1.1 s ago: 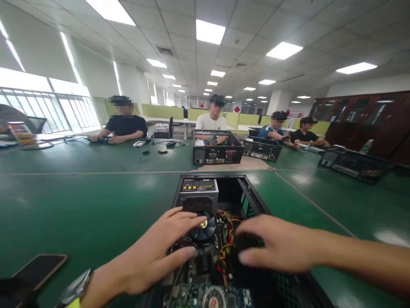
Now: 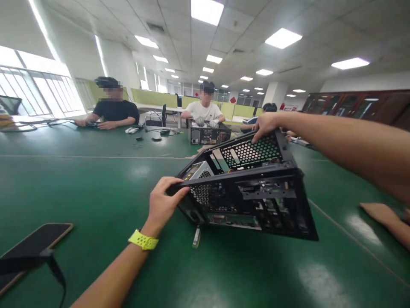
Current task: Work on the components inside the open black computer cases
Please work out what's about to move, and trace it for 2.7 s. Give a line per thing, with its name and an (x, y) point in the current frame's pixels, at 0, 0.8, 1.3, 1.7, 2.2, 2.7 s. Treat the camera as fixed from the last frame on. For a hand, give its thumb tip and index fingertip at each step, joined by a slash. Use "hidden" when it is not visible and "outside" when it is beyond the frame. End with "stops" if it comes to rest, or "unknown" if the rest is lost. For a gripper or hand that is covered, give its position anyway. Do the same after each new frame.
black computer case with honeycomb mesh panel: (240, 188) (248, 204) (238, 216) (233, 218) stops
green RAM stick: (197, 237) (231, 187) (248, 163) (239, 179) hidden hidden
right hand: (254, 141)/(260, 134) (270, 160)/(264, 156) (262, 182)/(259, 173) (237, 192)/(243, 193) (238, 203)/(237, 202) (237, 209)/(240, 204)

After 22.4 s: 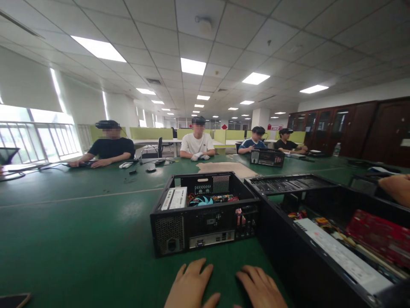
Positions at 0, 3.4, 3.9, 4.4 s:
compact black computer case with teal fan: (205, 212) hidden (203, 158) (191, 160)

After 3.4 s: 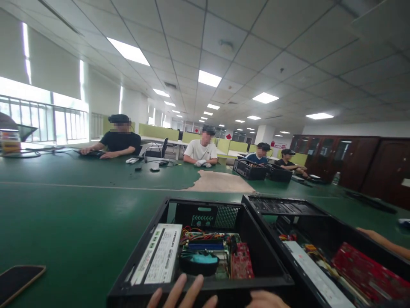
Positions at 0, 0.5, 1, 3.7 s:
black computer case with drive cage and red graphics card: (327, 252) (327, 252) hidden (217, 259)

